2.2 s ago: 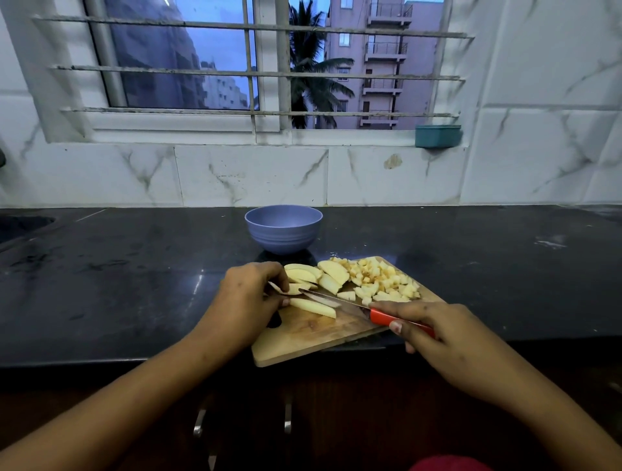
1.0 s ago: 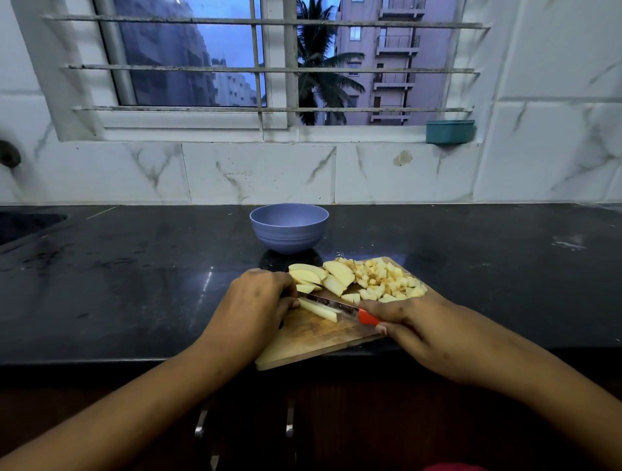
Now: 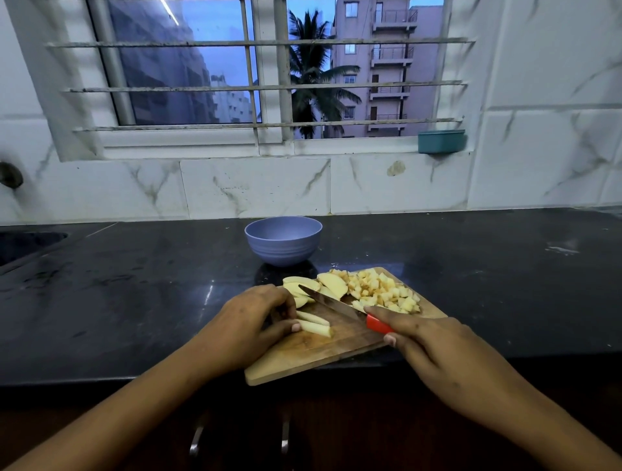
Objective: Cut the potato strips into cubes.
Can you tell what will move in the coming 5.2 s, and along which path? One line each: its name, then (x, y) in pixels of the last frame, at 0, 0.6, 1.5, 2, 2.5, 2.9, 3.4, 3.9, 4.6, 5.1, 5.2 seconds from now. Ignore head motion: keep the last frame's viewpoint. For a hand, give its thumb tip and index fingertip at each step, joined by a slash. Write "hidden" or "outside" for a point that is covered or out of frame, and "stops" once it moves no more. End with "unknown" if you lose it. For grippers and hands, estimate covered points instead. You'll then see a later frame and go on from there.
red-handled knife: (362, 318) (348, 297) (344, 299) (358, 339) (359, 339) (357, 346) (374, 325) (373, 332) (366, 336) (360, 334) (354, 344)
long potato strip: (313, 328) (267, 283) hidden hidden hidden hidden hidden hidden (324, 326) (316, 327) (317, 327)
thin potato strip: (314, 319) (314, 319) (325, 323) (326, 323) (322, 325) (320, 326) (324, 321) hidden hidden hidden hidden
left hand: (303, 326)/(295, 324) (257, 286)/(256, 280) (324, 320)/(320, 312) (323, 318)/(317, 325) (326, 320)/(316, 333) (324, 319)/(319, 324) (330, 312)/(317, 309) (265, 295)/(275, 286) (325, 324)/(325, 320) (312, 329)/(312, 321) (312, 332)/(307, 322)
right hand: (380, 328)/(353, 296) (365, 310)/(340, 272) (360, 311)/(335, 278) (377, 341)/(355, 295) (382, 343)/(354, 297) (375, 349)/(346, 309) (390, 331)/(367, 293) (388, 334)/(361, 302) (383, 345)/(355, 308) (379, 347)/(356, 296) (379, 354)/(353, 302)

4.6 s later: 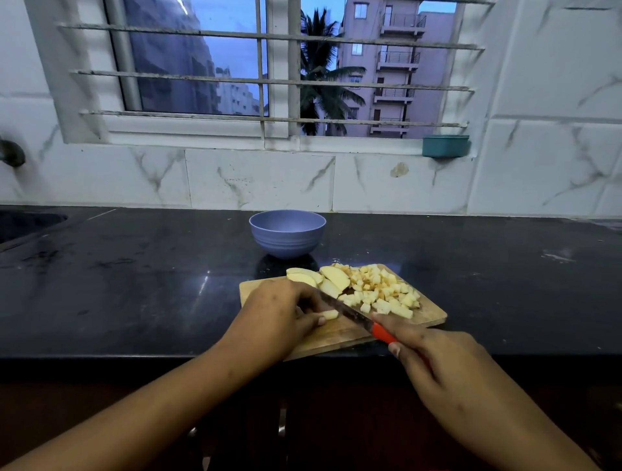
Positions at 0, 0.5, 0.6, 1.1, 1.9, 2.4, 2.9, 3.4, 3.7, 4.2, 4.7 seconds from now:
red-handled knife: (369, 325) (364, 324) (358, 332) (360, 327) (359, 328) (366, 322) (352, 323) (358, 330) (357, 333) (366, 328) (352, 329)
long potato strip: (327, 316) (319, 316) (320, 316) (318, 310) stops
left hand: (327, 314)/(327, 310) (314, 318)/(316, 310) (315, 320)/(311, 311) (322, 316)/(312, 306) (318, 314)/(315, 307) (316, 307)/(315, 305) (315, 308)/(314, 305) (317, 308)/(315, 306) (319, 307)/(311, 306) (315, 304)/(308, 307) (316, 302)/(311, 304)
right hand: (386, 335)/(360, 298) (382, 336)/(361, 287) (381, 343)/(358, 292) (382, 337)/(357, 284) (386, 339)/(358, 289) (389, 331)/(364, 280) (388, 344)/(354, 290) (376, 334)/(351, 296) (375, 337)/(350, 299) (381, 335)/(356, 297) (388, 352)/(355, 301)

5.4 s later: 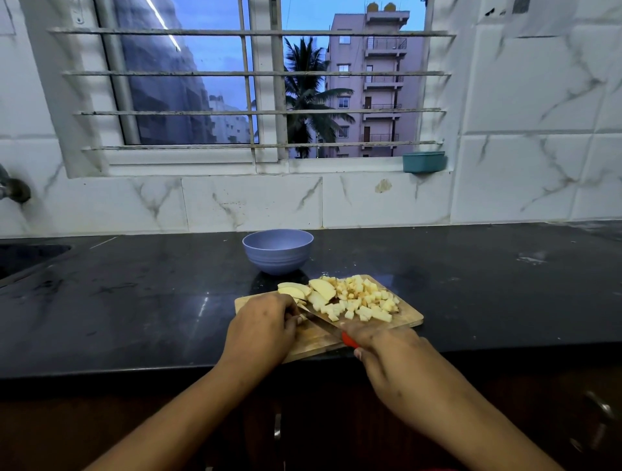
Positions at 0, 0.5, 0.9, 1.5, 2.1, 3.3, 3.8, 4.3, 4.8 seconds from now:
red-handled knife: (337, 332) (342, 337) (367, 336) (406, 320) (384, 318) (385, 314) (366, 329) (369, 315) (344, 329)
potato wedge slice: hidden hidden hidden hidden (274, 304) (274, 304) (292, 303) (298, 309) (308, 320)
left hand: (299, 308)/(300, 309) (302, 305)/(299, 307) (313, 304)/(312, 299) (312, 304)/(323, 301) (317, 312)/(330, 296) (336, 295)/(335, 300) (281, 293)/(284, 279) (304, 314)/(296, 308) (311, 320)/(309, 317)
right hand: (352, 338)/(335, 320) (358, 342)/(337, 324) (382, 338)/(361, 319) (423, 318)/(403, 311) (397, 314)/(381, 306) (399, 312)/(383, 301) (379, 328)/(361, 312) (381, 318)/(365, 299) (357, 337)/(337, 303)

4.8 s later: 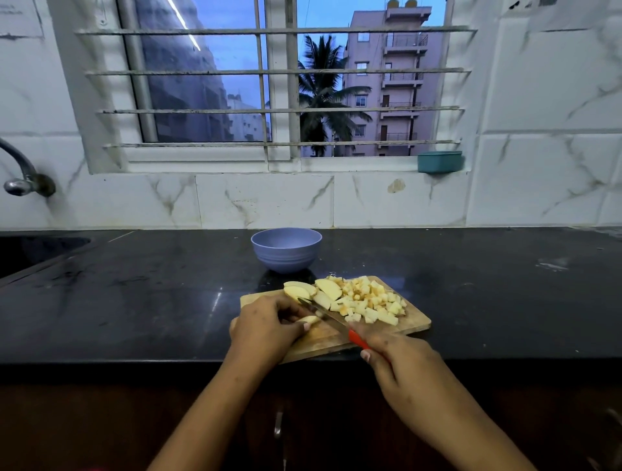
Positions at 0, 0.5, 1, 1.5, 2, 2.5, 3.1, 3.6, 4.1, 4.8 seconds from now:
red-handled knife: (346, 331) (330, 324) (325, 325) (317, 324) (321, 333) (320, 332) (322, 327) (317, 321) (297, 320) (304, 327)
potato wedge slice: (308, 320) (308, 322) (306, 324) (300, 325) (298, 327) (297, 326) (299, 324) (297, 322) hidden hidden
left hand: (315, 320)/(312, 317) (311, 305)/(306, 309) (305, 307)/(304, 307) (301, 310)/(300, 309) (297, 313)/(297, 307) (295, 310)/(295, 308) (296, 308)/(296, 304) (295, 313)/(295, 313) (294, 315)/(288, 315) (286, 318)/(287, 321)
right hand: (359, 339)/(340, 304) (361, 355)/(329, 303) (357, 349)/(328, 299) (344, 348)/(315, 302) (338, 344)/(312, 308) (337, 346)/(311, 310) (341, 338)/(312, 300) (334, 334)/(310, 298) (322, 348)/(298, 302) (321, 345)/(295, 305)

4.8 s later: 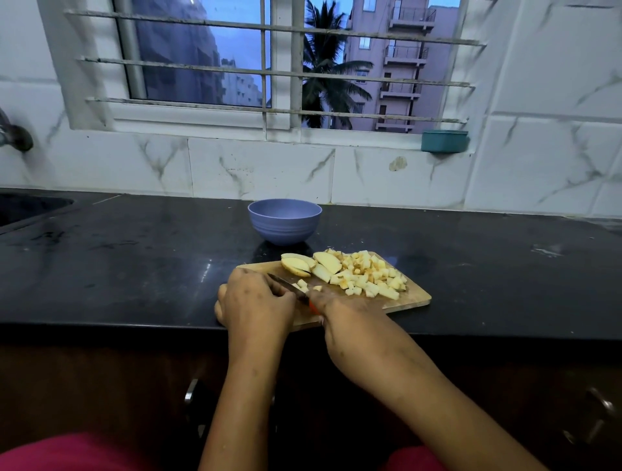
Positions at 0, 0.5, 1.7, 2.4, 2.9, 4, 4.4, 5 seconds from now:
red-handled knife: (304, 298) (361, 294) (362, 265) (346, 290) (364, 294) (344, 291) (329, 294) (325, 289)
left hand: (286, 288)/(286, 292) (310, 274)/(300, 267) (295, 264)/(297, 260) (295, 282)/(295, 274) (302, 282)/(292, 278) (309, 286)/(310, 285) (312, 288)/(308, 290) (300, 282)/(306, 278)
right hand: (321, 316)/(296, 275) (378, 297)/(357, 281) (376, 271)/(363, 260) (358, 296)/(355, 288) (378, 301)/(373, 292) (359, 302)/(341, 269) (349, 297)/(321, 263) (347, 292)/(319, 255)

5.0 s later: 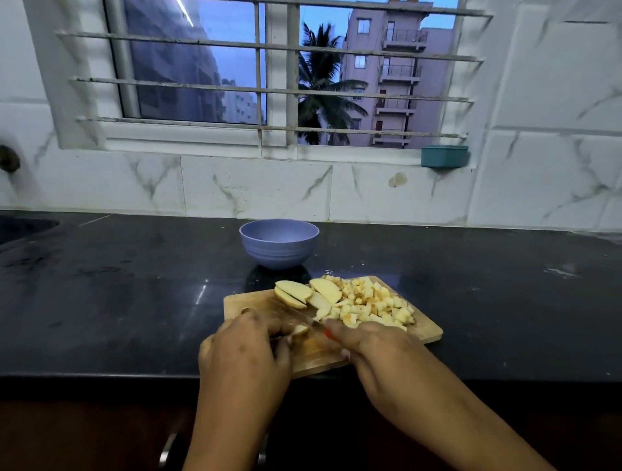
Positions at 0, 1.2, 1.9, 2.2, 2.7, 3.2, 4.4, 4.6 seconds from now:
red-handled knife: (322, 328) (313, 327) (306, 323) (307, 328) (309, 330) (290, 330) (371, 314) (367, 301)
left hand: (293, 320)/(301, 314) (293, 331)/(289, 316) (284, 328)/(278, 315) (290, 330)/(285, 314) (276, 327)/(269, 311) (279, 323)/(254, 311) (289, 294)/(285, 269) (297, 294)/(291, 270)
right hand: (348, 331)/(314, 288) (343, 351)/(310, 295) (335, 357)/(303, 305) (334, 360)/(305, 313) (332, 352)/(303, 300) (324, 367)/(303, 300) (384, 313)/(387, 318) (379, 303)/(387, 311)

